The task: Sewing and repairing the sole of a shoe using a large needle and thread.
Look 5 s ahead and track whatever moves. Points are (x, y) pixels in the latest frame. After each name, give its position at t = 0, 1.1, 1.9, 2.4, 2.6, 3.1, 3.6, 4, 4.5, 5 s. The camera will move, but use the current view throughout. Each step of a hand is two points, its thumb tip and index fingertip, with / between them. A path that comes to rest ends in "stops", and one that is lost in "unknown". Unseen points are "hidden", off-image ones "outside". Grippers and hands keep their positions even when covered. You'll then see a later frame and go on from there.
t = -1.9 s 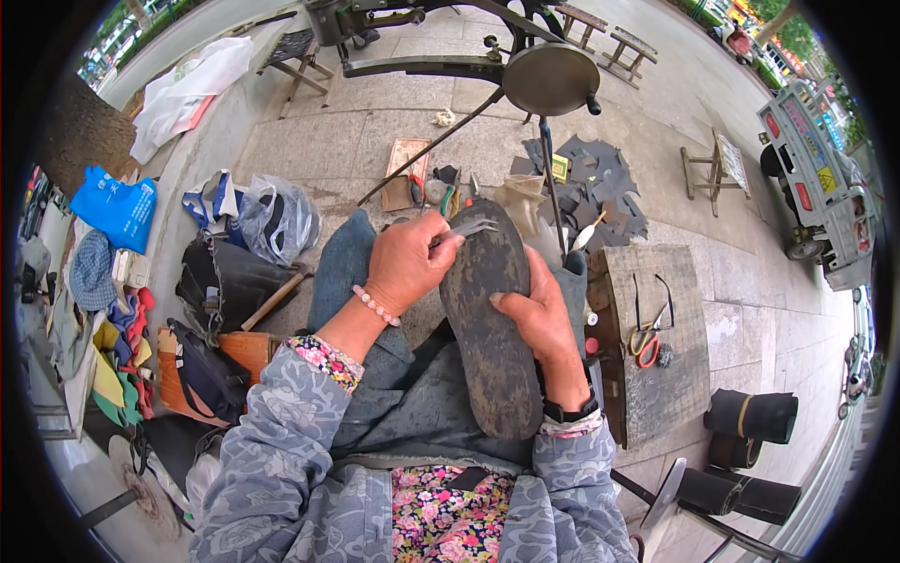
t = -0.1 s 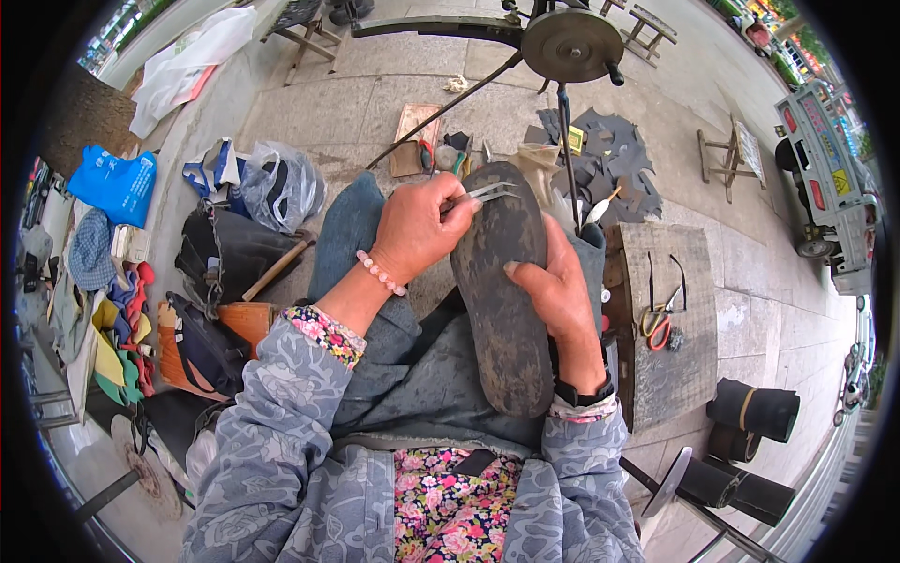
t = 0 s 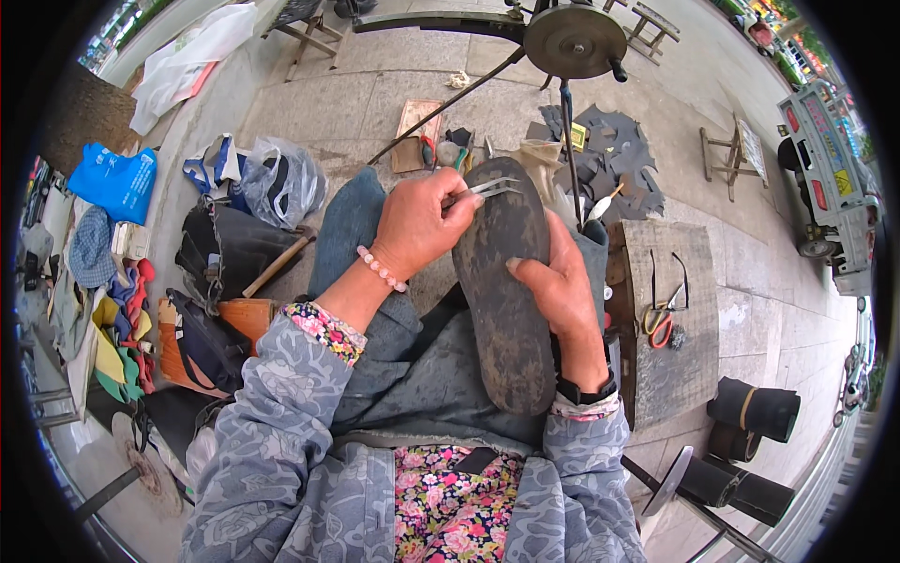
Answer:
left hand: (476, 203)/(457, 204) (474, 199)/(459, 204) (474, 199)/(458, 204) (478, 199)/(458, 205) (476, 199)/(459, 205) (480, 202)/(459, 208) (479, 200)/(462, 205) (478, 200)/(466, 196) (477, 199)/(466, 175) (481, 201)/(465, 179)

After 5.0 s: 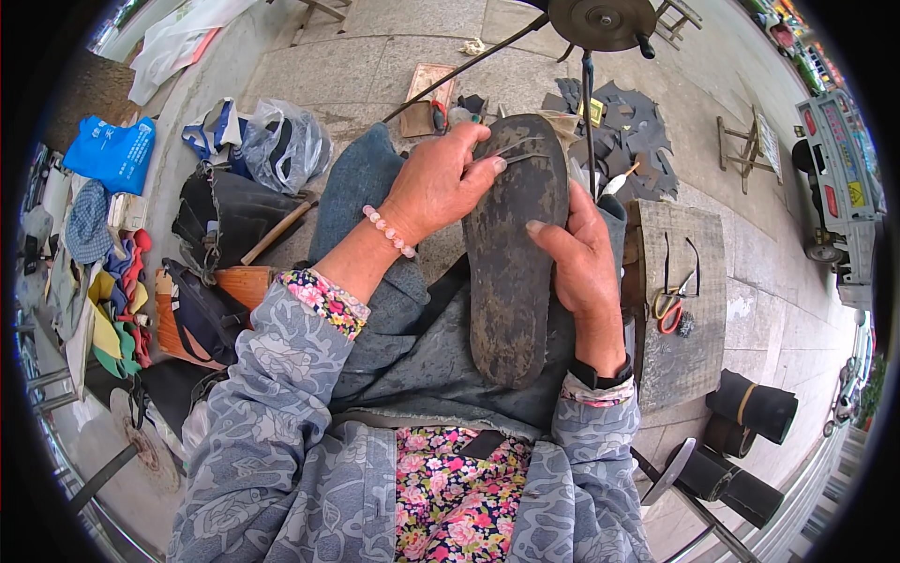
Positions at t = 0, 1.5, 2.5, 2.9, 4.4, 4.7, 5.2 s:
left hand: (499, 166)/(482, 142) (500, 165)/(489, 158) stops

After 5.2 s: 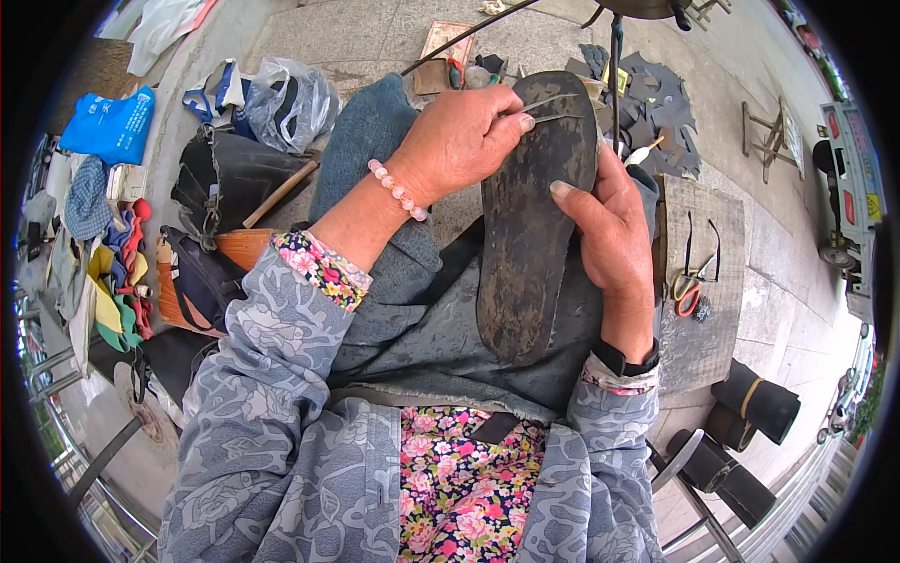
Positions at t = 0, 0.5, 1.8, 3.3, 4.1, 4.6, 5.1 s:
curved metal tweezers: (540, 111) (532, 112) (526, 102) (522, 120) (501, 106) stops
left hand: (522, 122)/(509, 116) (518, 123)/(505, 117) (505, 119)/(492, 116) (506, 133)/(494, 126) (484, 129)/(483, 115) (488, 122)/(479, 117) (492, 123)/(482, 118)

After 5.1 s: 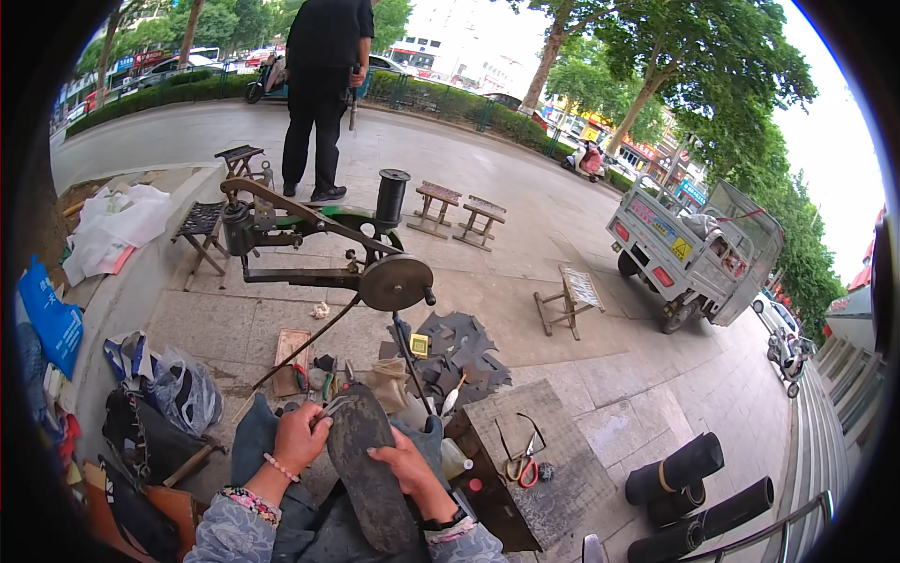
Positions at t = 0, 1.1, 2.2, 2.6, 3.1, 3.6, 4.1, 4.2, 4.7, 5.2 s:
dark shoe with worn sole: (370, 467) (371, 466) (374, 467) (373, 466) (375, 467) (374, 465) (365, 456) (362, 458) (363, 457) (353, 450)
left hand: (328, 420)/(322, 418) (328, 424)/(323, 421) (327, 429)/(324, 425) (323, 428)/(321, 426) (327, 430)/(326, 427) (322, 417)/(317, 416) (324, 400)/(336, 406) (330, 405)/(341, 409) (364, 419)/(376, 425) (345, 433)/(350, 437)
right hand: (369, 451)/(364, 425) (370, 450)/(366, 424) (379, 449)/(373, 422) (380, 448)/(375, 421) (383, 448)/(379, 419) (382, 450)/(377, 423) (375, 432)/(370, 414) (372, 425)/(365, 417) (374, 423)/(357, 421) (360, 425)/(345, 426)

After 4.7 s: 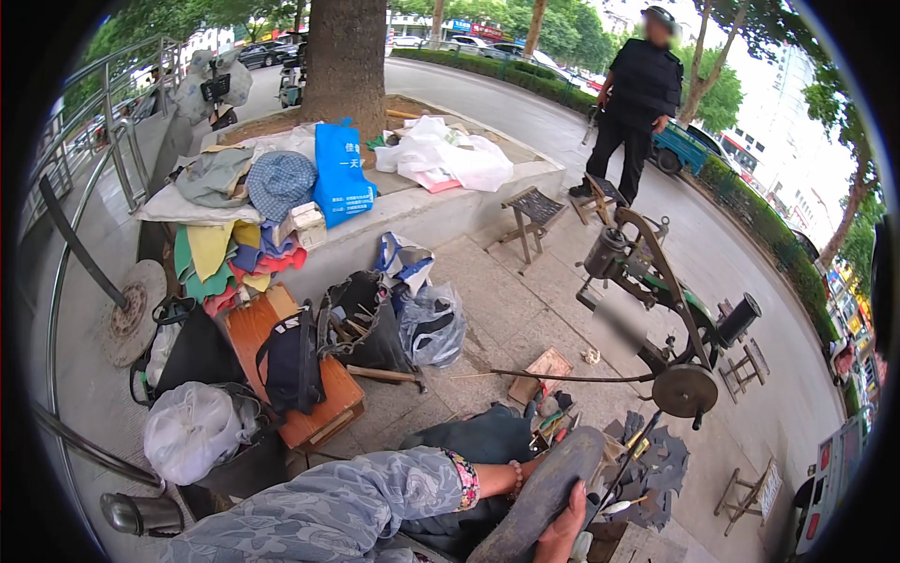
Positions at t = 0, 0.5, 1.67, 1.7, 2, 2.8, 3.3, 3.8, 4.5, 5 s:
dark shoe with worn sole: (543, 498) (541, 488) (530, 489) (531, 489) (531, 490) (524, 492) (530, 496) (539, 492) (527, 496) (529, 494)
left hand: (559, 466)/(564, 479) (527, 460)/(527, 467) (548, 472)/(552, 481) (548, 472)/(552, 481) (546, 472)/(550, 480) (540, 479)/(549, 484) (543, 481)/(554, 482) (520, 482)/(533, 479) (552, 471)/(567, 471) (552, 468)/(566, 470)
right hand: (582, 484)/(567, 470) (571, 476)/(553, 465) (563, 476)/(552, 466) (562, 476)/(551, 466) (563, 477)/(550, 465) (559, 477)/(545, 467) (571, 478)/(557, 466) (575, 477)/(558, 465) (570, 477)/(553, 465) (567, 479)/(550, 466)

